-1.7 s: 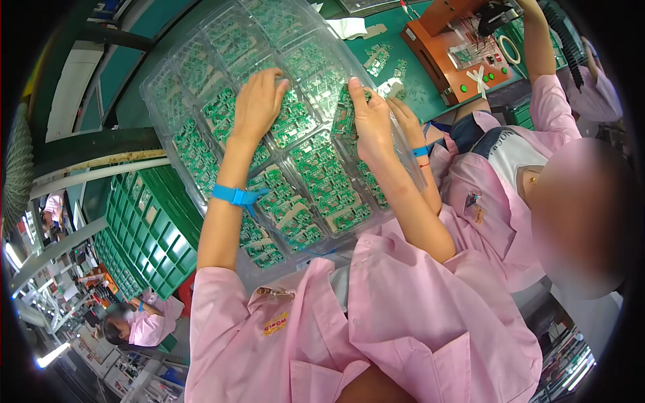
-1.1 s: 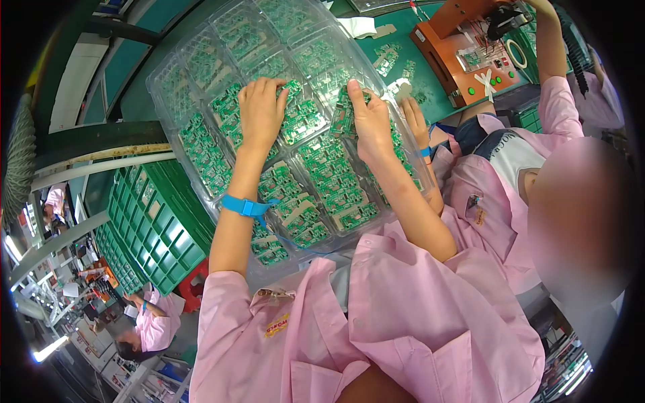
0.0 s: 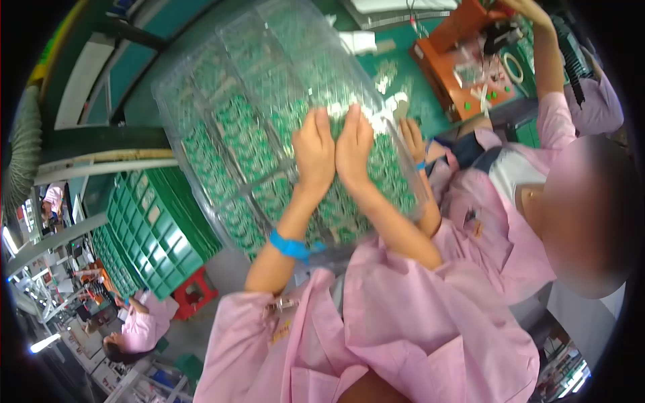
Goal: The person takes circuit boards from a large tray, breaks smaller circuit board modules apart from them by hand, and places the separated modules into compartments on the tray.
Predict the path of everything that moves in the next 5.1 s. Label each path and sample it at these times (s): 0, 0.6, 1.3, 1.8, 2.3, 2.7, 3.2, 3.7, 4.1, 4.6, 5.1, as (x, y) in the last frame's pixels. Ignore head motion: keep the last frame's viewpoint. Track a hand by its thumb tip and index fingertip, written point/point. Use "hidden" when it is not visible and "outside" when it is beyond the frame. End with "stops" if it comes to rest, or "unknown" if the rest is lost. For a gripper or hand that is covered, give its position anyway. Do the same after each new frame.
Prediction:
small green circuit board strip: (336, 123) (361, 126) (337, 107) (255, 89) hidden hidden hidden hidden hidden hidden hidden
small green circuit board module: hidden (293, 90) (285, 102) hidden hidden hidden hidden hidden hidden hidden hidden
left hand: (323, 99)/(325, 117) (292, 80)/(283, 80) (322, 120)/(324, 102) (257, 93)/(260, 83) (246, 98)/(247, 98) (194, 230)/(171, 225) (477, 126)/(475, 120) (476, 123)/(473, 114) (458, 118)/(452, 105) (165, 277)/(149, 257) (187, 245)/(172, 214)
right hand: (354, 94)/(341, 116) (375, 94)/(356, 110) (358, 87)/(337, 96) (390, 82)/(376, 79) unknown

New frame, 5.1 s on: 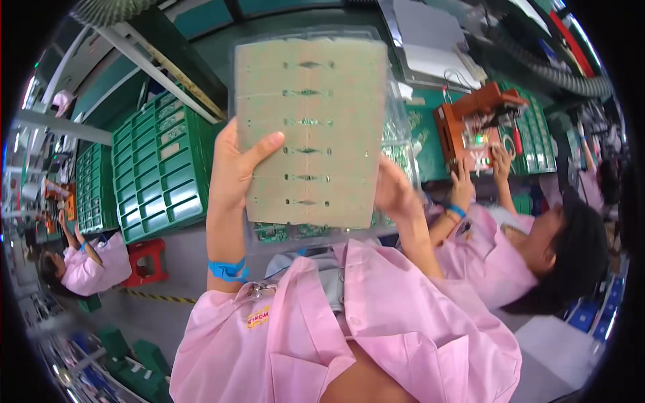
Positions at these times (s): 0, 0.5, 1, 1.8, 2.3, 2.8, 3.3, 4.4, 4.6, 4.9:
large green and tan circuit board panel: (310, 133) (289, 167) (288, 199) (338, 217) (365, 176) (396, 150) (408, 167) stops
green circuit board section: hidden hidden hidden hidden (314, 139) (351, 117) (338, 131) (386, 141) (393, 148) (388, 154)
left hand: (283, 136)/(273, 113) (273, 172)/(266, 150) (283, 190)/(287, 175) (317, 151)/(299, 170) (325, 100)/(325, 131) (360, 82)/(344, 110) (339, 95)/(329, 117) (351, 76)/(336, 77) (349, 76)/(338, 75) (346, 77)/(341, 70)
right hand: (391, 196)/(357, 147) (304, 172)/(310, 158) (276, 209)/(291, 183) (315, 210)/(330, 168) (348, 185)/(368, 141) (378, 151)/(394, 141) (370, 135)/(390, 125) (406, 118)/(386, 132) (412, 126)/(392, 139) (406, 133)/(387, 145)

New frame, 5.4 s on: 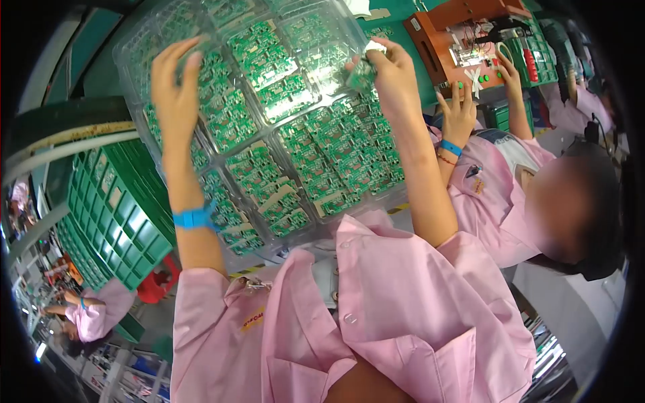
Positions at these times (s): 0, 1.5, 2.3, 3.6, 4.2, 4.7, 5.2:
large green and tan circuit board panel: (371, 136) (297, 200) (222, 298) (400, 175) (396, 191) (381, 174) (410, 176)
small green circuit board module: hidden hidden hidden (350, 58) (353, 65) (364, 74) hidden
left hand: (197, 62)/(197, 47) (119, 310)/(118, 296) (204, 231)/(207, 243) (342, 61)/(353, 43) (341, 67)/(348, 49) (365, 72)/(364, 54) (384, 85)/(363, 91)
right hand: (372, 47)/(370, 39) (315, 192)/(336, 142) (220, 269)/(234, 257) (396, 165)/(396, 140) (387, 171)/(391, 144) (372, 160)/(379, 138) (358, 133)/(374, 123)

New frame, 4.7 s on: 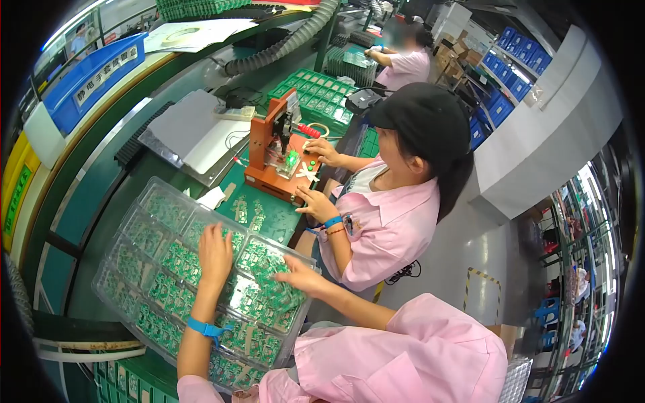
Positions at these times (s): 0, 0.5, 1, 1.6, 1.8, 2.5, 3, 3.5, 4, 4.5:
large green and tan circuit board panel: (280, 277) (272, 262) (271, 267) (270, 263) (268, 262) (254, 259) (245, 255) (241, 260) (261, 258) (258, 256)
small green circuit board module: hidden (233, 243) (210, 233) (216, 229) (217, 230) (215, 233) hidden hidden hidden hidden
small green circuit board module: hidden hidden hidden hidden hidden hidden hidden (208, 251) (209, 223) (208, 226)
left hand: (231, 237)/(225, 228) (233, 237)/(230, 246) (203, 224)/(207, 243) (214, 229)/(211, 224) (214, 235)/(212, 228) (243, 242)/(240, 250) (225, 228)/(227, 244) (194, 233)/(208, 256) (208, 211)/(201, 218) (205, 226)/(202, 219)
right hand: (277, 276)/(272, 262) (244, 266)/(249, 256) (250, 265)/(251, 256) (268, 258)/(268, 254) (265, 257)/(265, 254) (248, 264)/(253, 255) (245, 242)/(246, 244) (238, 244)/(238, 248) (258, 242)/(257, 248) (255, 240)/(253, 247)

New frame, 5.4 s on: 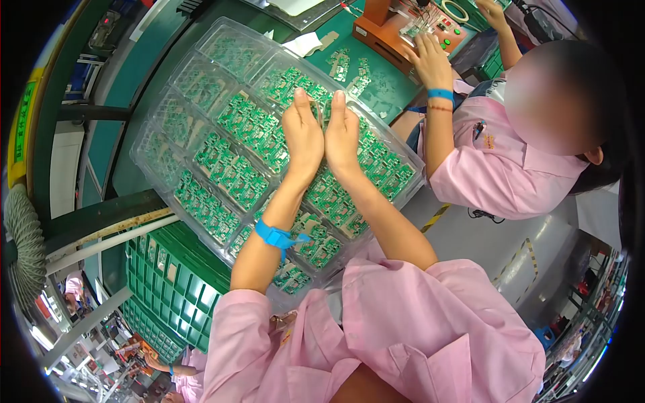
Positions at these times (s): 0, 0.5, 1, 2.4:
large green and tan circuit board panel: (322, 113) (360, 139) (352, 144) hidden
small green circuit board module: hidden (273, 51) (275, 66) (235, 108)
left hand: (300, 90)/(316, 113) (271, 48)/(259, 51) (274, 60)/(268, 52) (165, 173)/(167, 165)
right hand: (336, 96)/(329, 123) (370, 111)/(357, 128) (355, 114)/(345, 125) (376, 165)/(374, 153)

